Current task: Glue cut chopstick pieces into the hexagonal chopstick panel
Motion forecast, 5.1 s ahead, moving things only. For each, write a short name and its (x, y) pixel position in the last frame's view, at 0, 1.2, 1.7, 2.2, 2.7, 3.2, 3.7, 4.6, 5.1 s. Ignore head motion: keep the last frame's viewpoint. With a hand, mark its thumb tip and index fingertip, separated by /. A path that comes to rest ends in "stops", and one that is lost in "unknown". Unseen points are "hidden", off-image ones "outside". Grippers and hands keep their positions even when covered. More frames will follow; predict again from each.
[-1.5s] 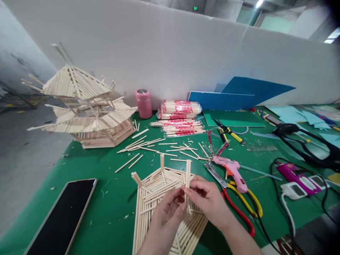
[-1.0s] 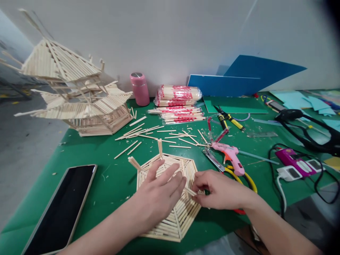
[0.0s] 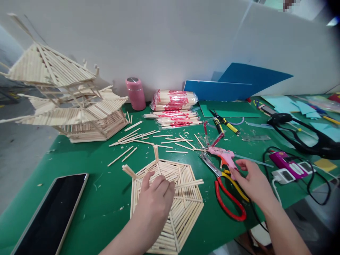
bundle of cut chopstick pieces: (182, 186) (173, 179) (171, 179) (170, 180) (204, 210) (186, 195) (185, 191) (205, 205) (184, 190)
pink hot glue gun: (227, 157) hidden (237, 181) (235, 178) (212, 164) (228, 164) (221, 164) (216, 171) (238, 163)
left hand: (169, 190)/(176, 186) (164, 185)/(167, 181) (164, 184)/(167, 181) (165, 188)/(171, 186) (201, 232)/(205, 225) (184, 214)/(188, 214) (185, 203)/(189, 206) (198, 220)/(203, 217) (185, 206)/(188, 209)

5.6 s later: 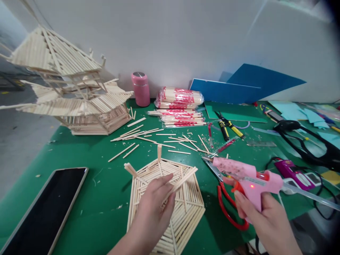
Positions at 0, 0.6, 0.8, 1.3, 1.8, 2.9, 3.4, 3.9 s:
pink hot glue gun: (250, 181) (240, 198) (237, 198) (234, 198) (235, 198) (230, 204) (239, 199) (238, 200)
left hand: (174, 195)/(179, 190) (165, 193)/(173, 187) (165, 193)/(173, 188) (165, 195)/(172, 191) (167, 193)/(172, 190) stops
right hand: (235, 194)/(236, 195) (227, 210)/(223, 201) (228, 209)/(223, 205) (226, 208)/(223, 203) (226, 208)/(225, 206) (225, 214)/(221, 204) (231, 208)/(229, 204) (229, 210)/(229, 208)

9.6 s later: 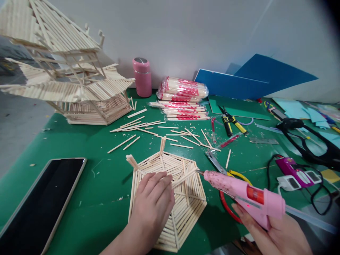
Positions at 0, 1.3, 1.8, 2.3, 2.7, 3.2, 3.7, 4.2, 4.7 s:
bundle of cut chopstick pieces: (178, 181) (190, 187) (199, 198) (201, 199) (201, 199) (202, 198) (199, 198) (198, 197) (191, 200)
pink hot glue gun: (248, 198) (234, 165) stops
left hand: (172, 187)/(177, 186) (178, 192)/(187, 194) (186, 204)/(197, 205) (188, 205)/(200, 206) (187, 206)/(198, 205) (197, 200)/(204, 204) (192, 199)/(201, 202) (192, 197)/(200, 202) (185, 204)/(193, 208)
right hand: (239, 212)/(234, 202) (227, 181)/(226, 172) (210, 200)/(206, 190) (213, 202)/(208, 193) (211, 201)/(208, 192) (209, 201)/(206, 192) (220, 201)/(213, 190) (217, 197)/(212, 190) (209, 194)/(204, 189)

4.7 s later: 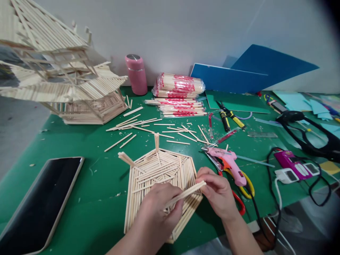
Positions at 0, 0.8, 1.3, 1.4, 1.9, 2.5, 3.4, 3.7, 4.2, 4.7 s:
bundle of cut chopstick pieces: (184, 195) (183, 223) (187, 221) (187, 220) (187, 218) (186, 215) (175, 188) (176, 190) (177, 194) (181, 195)
left hand: (179, 199)/(186, 203) (191, 198)/(200, 211) (191, 202)/(196, 214) (191, 201)/(195, 212) (190, 199)/(196, 209) (189, 197)/(196, 206) (172, 173)/(176, 173) (175, 175)/(178, 178) (178, 178)/(180, 182) (185, 183)/(189, 190)
right hand: (202, 189)/(196, 184) (198, 196)/(190, 193) (195, 196)/(186, 194) (195, 194)/(185, 192) (195, 192)/(186, 193) (194, 188)/(182, 187) (188, 189)/(187, 200) (212, 180)/(208, 180) (224, 178)/(223, 174) (196, 181)/(193, 177)

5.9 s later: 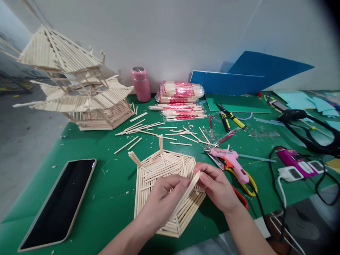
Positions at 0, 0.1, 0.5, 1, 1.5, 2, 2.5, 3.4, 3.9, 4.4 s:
bundle of cut chopstick pieces: (186, 193) (186, 195) (188, 192) (185, 188) (182, 186) (175, 178) (171, 176) (170, 176) (171, 178) (173, 181)
pink hot glue gun: (231, 159) (231, 159) (231, 159) (231, 159) (231, 159) (230, 157) (236, 157) (214, 172) (216, 172) hidden
left hand: (191, 182)/(200, 191) (189, 180)/(198, 191) (190, 184)/(193, 191) (188, 185)/(190, 191) (183, 179)/(187, 184) (176, 169)/(181, 175) (173, 169)/(178, 172) (173, 171)/(176, 174) (172, 174)/(173, 172) (175, 176)/(173, 172)
right hand: (199, 174)/(195, 175) (200, 174)/(195, 174) (198, 173)/(195, 173) (195, 165)/(192, 161) (210, 167)/(207, 161) (239, 171)/(240, 165) (239, 168)/(238, 166) (215, 193)/(213, 180) (214, 194)/(214, 175) unknown

